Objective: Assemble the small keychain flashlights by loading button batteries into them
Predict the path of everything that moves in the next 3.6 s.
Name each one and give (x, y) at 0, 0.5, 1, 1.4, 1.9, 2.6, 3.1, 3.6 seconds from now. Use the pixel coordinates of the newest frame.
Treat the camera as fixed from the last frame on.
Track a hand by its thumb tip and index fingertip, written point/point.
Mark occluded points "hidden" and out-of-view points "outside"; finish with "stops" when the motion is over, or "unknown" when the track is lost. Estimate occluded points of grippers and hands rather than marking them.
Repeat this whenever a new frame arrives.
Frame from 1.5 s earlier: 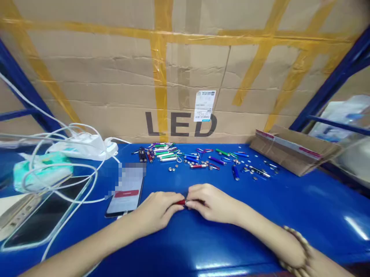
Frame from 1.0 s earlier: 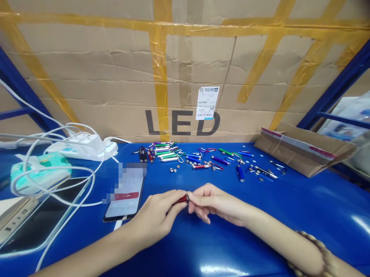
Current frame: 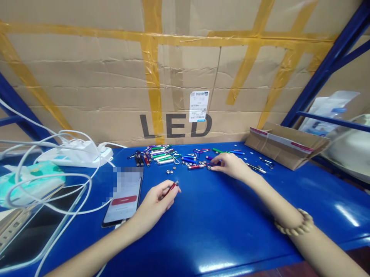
red end cap with carabiner: hidden (208, 162) (184, 195) (179, 190) (180, 194) (185, 217) (187, 238) (186, 191)
left hand: (181, 185)/(181, 195) (182, 185)/(181, 195) (180, 185)/(176, 197) (176, 185)/(168, 192) (172, 196)/(173, 202) (178, 207)/(177, 218) (186, 218)/(178, 228) (180, 196)/(172, 196)
right hand: (211, 166)/(211, 164) (211, 162)/(211, 165) (180, 196)/(177, 196) (182, 188)/(174, 187) (181, 191)/(179, 207) (178, 211)/(177, 218) (189, 219)/(186, 227) (185, 191)/(187, 203)

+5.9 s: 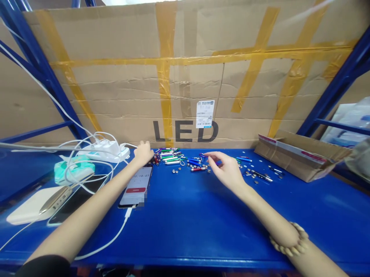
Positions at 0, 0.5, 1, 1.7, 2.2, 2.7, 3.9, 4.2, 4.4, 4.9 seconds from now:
blue flashlight body: (194, 162) (195, 162) (184, 160) (172, 180) (176, 194) (177, 189) (176, 188) (177, 189) (178, 191) (177, 186)
silver button battery: hidden hidden hidden (208, 171) (207, 170) (195, 166) (180, 186) hidden hidden hidden
left hand: (155, 149)/(153, 146) (189, 162)/(195, 162) (184, 162)/(188, 159) (175, 183)/(174, 184) (181, 201)/(187, 199) (181, 193)/(184, 190) (179, 190)/(183, 192) (179, 191)/(184, 192) (180, 193)/(185, 196) (182, 190)/(184, 189)
right hand: (210, 158)/(204, 155) (219, 156)/(214, 154) (213, 163)/(207, 161) (208, 166)/(206, 168) (206, 168)/(206, 168) (198, 167)/(197, 167) (183, 190)/(181, 190) (184, 190)/(181, 189) (183, 194)/(182, 194) (207, 165)/(203, 162)

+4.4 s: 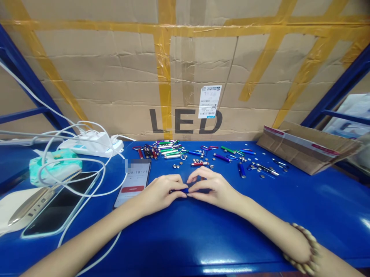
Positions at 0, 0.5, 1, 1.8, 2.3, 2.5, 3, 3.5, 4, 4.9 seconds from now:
blue flashlight body: (182, 190) (181, 184) (184, 187) (180, 185) (184, 189) (184, 191) (183, 187) (181, 181) (182, 182) (182, 185)
silver button battery: (214, 158) (214, 158) (214, 162) (191, 185) hidden hidden hidden hidden hidden hidden
left hand: (186, 193)/(191, 196) (188, 189)/(190, 188) (190, 193)/(191, 190) (187, 189)/(191, 185) (187, 192)/(192, 193) (186, 192)/(190, 194) (189, 189)/(192, 189) (188, 184)/(189, 183) (187, 185)/(190, 183) (188, 189)/(192, 186)
right hand: (191, 195)/(189, 195) (213, 159)/(209, 156) (215, 161)/(213, 161) (191, 183)/(188, 183) (189, 192)/(189, 189) (190, 192)/(190, 188) (197, 178)/(199, 176) (213, 165)/(210, 165) (209, 165)/(207, 164) (209, 166)/(207, 166)

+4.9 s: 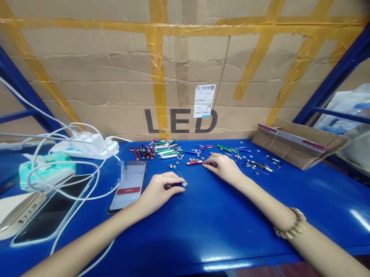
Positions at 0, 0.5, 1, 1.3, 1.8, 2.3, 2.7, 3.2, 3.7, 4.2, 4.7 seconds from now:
blue flashlight body: (177, 185) (178, 184) (177, 184) (177, 184) (178, 187) (181, 194) (180, 191) (179, 184) (177, 182) (180, 188) (180, 187)
silver button battery: (203, 163) (203, 165) (193, 174) (185, 184) hidden hidden hidden hidden hidden hidden hidden
silver button battery: hidden hidden hidden (211, 162) (211, 162) (211, 162) (211, 162) (210, 162) (186, 178) (186, 185) (186, 184)
left hand: (184, 188)/(188, 186) (184, 188)/(188, 186) (184, 187)/(187, 185) (184, 188)/(187, 184) (185, 189)/(189, 188) (187, 195)/(192, 198) (188, 195)/(191, 195) (186, 186)/(188, 187) (183, 184)/(186, 189) (182, 189)/(187, 192) (185, 188)/(186, 196)
right hand: (205, 164)/(203, 165) (205, 166)/(203, 166) (193, 172)/(190, 176) (186, 183)/(183, 184) (185, 189)/(184, 186) (185, 200)/(186, 194) (189, 192)/(188, 187) (211, 161)/(210, 163) (187, 178)/(185, 179) (189, 183)/(187, 187) (191, 184)/(187, 185)

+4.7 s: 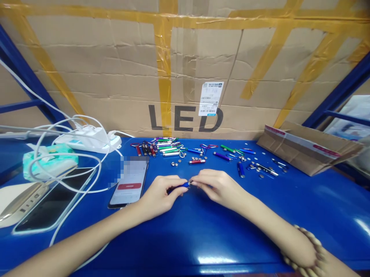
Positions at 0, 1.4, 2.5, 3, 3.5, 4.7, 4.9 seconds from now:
blue flashlight body: (182, 185) (178, 176) (181, 179) (181, 178) (182, 179) (166, 170) (164, 168)
red end cap with carabiner: (212, 146) hidden hidden hidden hidden (197, 157) (184, 174)
left hand: (187, 187)/(188, 196) (184, 176)/(185, 176) (188, 180)/(188, 180) (187, 180)/(188, 180) (188, 180)/(188, 181) (179, 166)/(176, 175) (181, 167)/(172, 174)
right hand: (194, 183)/(189, 184) (210, 158)/(207, 147) (208, 155)/(210, 144) (210, 153)/(209, 148) (209, 155)/(210, 153) (201, 162)/(200, 163) (190, 176)/(189, 179)

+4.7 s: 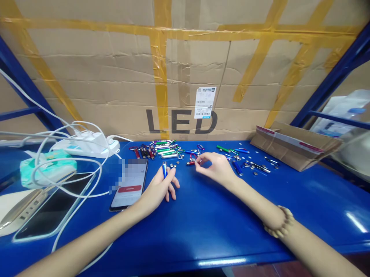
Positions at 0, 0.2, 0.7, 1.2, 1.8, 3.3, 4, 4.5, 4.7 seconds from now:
blue flashlight body: (165, 171) (163, 169) (167, 175) (170, 176) hidden (175, 174) (175, 174) (175, 174) (172, 174)
red end cap with carabiner: (194, 158) (182, 174) (181, 181) (181, 178) (179, 175) hidden hidden hidden hidden
blue end cap with carabiner: hidden hidden hidden hidden hidden hidden (239, 158) (229, 144) (195, 169)
left hand: (177, 166)/(175, 175) (179, 167)/(171, 174) (179, 175)/(172, 179) (179, 177)/(175, 181) (181, 178)/(181, 190) (181, 174)/(174, 188) (182, 173)/(174, 188) (183, 173)/(176, 185) (183, 173)/(177, 182)
right hand: (198, 162)/(197, 163) (188, 176)/(187, 178) (181, 185)/(173, 178) (181, 182)/(180, 188) (184, 177)/(176, 180) (251, 150)/(248, 148) (243, 162)/(238, 160) (226, 146)/(225, 147) (195, 166)/(191, 165)

